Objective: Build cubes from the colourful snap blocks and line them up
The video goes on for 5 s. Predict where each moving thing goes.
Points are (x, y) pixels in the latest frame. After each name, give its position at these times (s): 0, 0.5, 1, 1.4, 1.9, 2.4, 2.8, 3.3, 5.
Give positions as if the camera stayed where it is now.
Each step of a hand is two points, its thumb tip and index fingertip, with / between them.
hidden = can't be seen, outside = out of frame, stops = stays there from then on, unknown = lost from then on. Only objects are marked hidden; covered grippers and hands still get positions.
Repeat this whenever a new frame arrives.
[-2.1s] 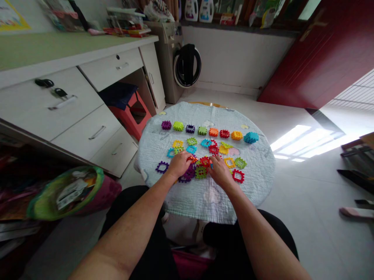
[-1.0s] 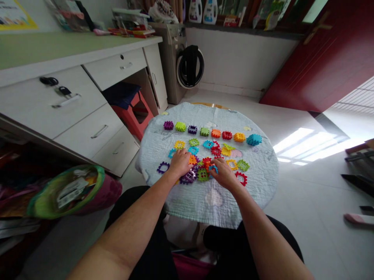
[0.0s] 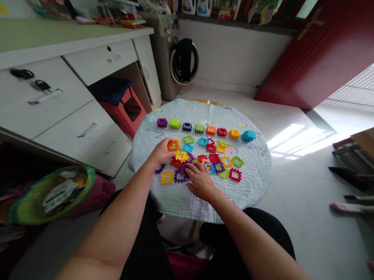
orange snap tile: (173, 145) (184, 152) (188, 154) (191, 156) (210, 162) (210, 162) (208, 162) (211, 164) (213, 129)
light blue frame snap tile: (210, 169) (210, 169) (208, 168) (206, 168) (213, 167) (219, 166) stops
left hand: (174, 153)/(175, 142) (189, 159)/(186, 149) (191, 160)/(189, 149) (193, 163)/(194, 151) (211, 169)/(210, 160) (210, 166)/(207, 159) (209, 168)/(207, 158) (211, 169)/(209, 160) (213, 134)/(212, 129)
right hand: (188, 184)/(183, 172) (212, 165)/(208, 161) (201, 166)/(208, 160) (203, 175)/(206, 163) (220, 162)/(220, 157) (222, 159)/(223, 154) (219, 163)/(218, 158) (220, 161)/(220, 157) (223, 160)/(221, 155)

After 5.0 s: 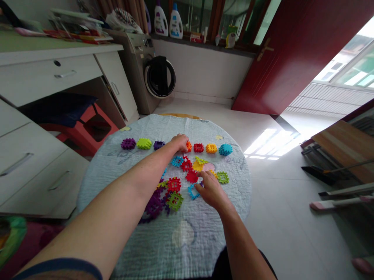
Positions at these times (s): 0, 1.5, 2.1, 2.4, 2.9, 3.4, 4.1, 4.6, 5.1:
red window snap tile: (174, 184) (174, 184) (174, 184) (174, 184) (174, 184) (173, 185) (183, 186) (182, 188) (178, 190)
left hand: (189, 152)/(187, 146) (187, 152)/(191, 137) (137, 183)/(138, 171) (134, 183)/(138, 175) (140, 187)/(147, 178) (142, 193)/(158, 182) (144, 179)/(150, 171) (140, 178)/(148, 169) (148, 179)/(155, 170)
right hand: (197, 184)/(195, 178) (205, 177)/(202, 170) (228, 167)/(226, 160) (212, 176)/(210, 171) (194, 195)/(184, 189) (180, 192)/(170, 182) (187, 187)/(181, 179) (180, 195)/(180, 184) (187, 172)/(184, 174)

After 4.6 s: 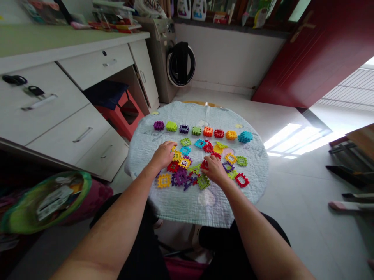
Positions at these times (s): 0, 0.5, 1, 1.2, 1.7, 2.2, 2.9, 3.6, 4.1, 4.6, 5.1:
red window snap tile: (205, 164) (203, 165) (203, 165) (203, 165) (202, 164) (201, 164) (206, 147) (218, 132) stops
red frame snap tile: (208, 148) (207, 147) (201, 149) (198, 150) (192, 153) stops
light blue snap tile: (200, 144) (200, 144) (200, 144) (196, 142) (186, 151) stops
left hand: (172, 152)/(178, 146) (179, 153)/(184, 147) (181, 154)/(185, 148) stops
right hand: (203, 170)/(203, 162) (210, 152)/(207, 153) (197, 147)/(201, 141) (196, 145)/(199, 140) (194, 156)/(192, 150) (200, 171)/(202, 164) (211, 150)/(206, 146) (220, 138)/(219, 129) (220, 137)/(218, 131) (219, 135)/(217, 131) (232, 139)/(233, 130)

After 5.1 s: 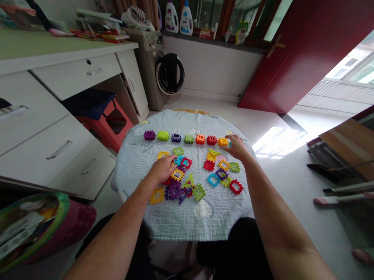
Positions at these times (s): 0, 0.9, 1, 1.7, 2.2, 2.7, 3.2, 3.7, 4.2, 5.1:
left hand: (176, 165)/(178, 159) (176, 167)/(178, 161) (176, 168)/(179, 161) (177, 168)/(180, 162) (176, 168)/(180, 162) (176, 168)/(180, 162) (176, 168)/(179, 162) (168, 168)/(170, 161) stops
right hand: (224, 147)/(224, 138) (228, 174)/(226, 172) (227, 175)/(222, 173) (214, 161)/(211, 154) (213, 162)/(211, 160) (209, 162)/(205, 156) (213, 164)/(211, 161) (211, 166)/(206, 162) (218, 155)/(216, 153) (224, 164)/(223, 165)

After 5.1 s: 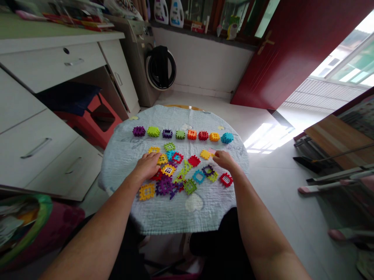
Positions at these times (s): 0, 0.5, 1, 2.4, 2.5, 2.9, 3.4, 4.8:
solid yellow snap tile: (205, 155) (205, 155) (205, 155) (206, 153) (209, 148) (214, 136) stops
yellow frame snap tile: hidden (215, 160) (214, 160) (207, 151) hidden hidden hidden hidden
right hand: (215, 158)/(214, 160) (219, 160)/(218, 154) (215, 165)/(216, 159) (205, 157)/(208, 149) (209, 152)/(210, 144) (215, 139)/(216, 132) (215, 140)/(214, 134) (209, 174)/(208, 165)

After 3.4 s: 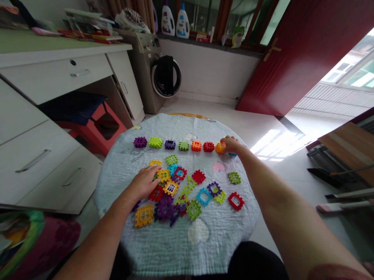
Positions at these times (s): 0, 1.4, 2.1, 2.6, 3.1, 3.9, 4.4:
dark purple frame snap tile: hidden hidden (133, 203) (133, 203) (132, 203) (147, 194) (164, 202)
dark purple frame snap tile: (214, 188) (214, 185) (215, 181) stops
yellow window snap tile: (171, 187) (171, 187) (171, 187) (171, 187) (171, 187) (171, 187) (169, 179)
magenta-purple snap tile: (165, 207) (165, 207) (165, 207) (165, 207) (166, 196) (177, 186) (180, 186)
left hand: (159, 179)/(162, 168) (153, 183)/(159, 172) (155, 178)/(161, 163) (137, 184)/(143, 175) (135, 195)/(139, 188) (156, 184)/(157, 178) (165, 187)/(172, 180)
right hand: (222, 152)/(220, 145) (215, 194)/(214, 182) (178, 216)/(174, 211) (178, 197)/(178, 192) (167, 213)/(168, 210) (188, 185)/(184, 187) (188, 192)/(188, 184)

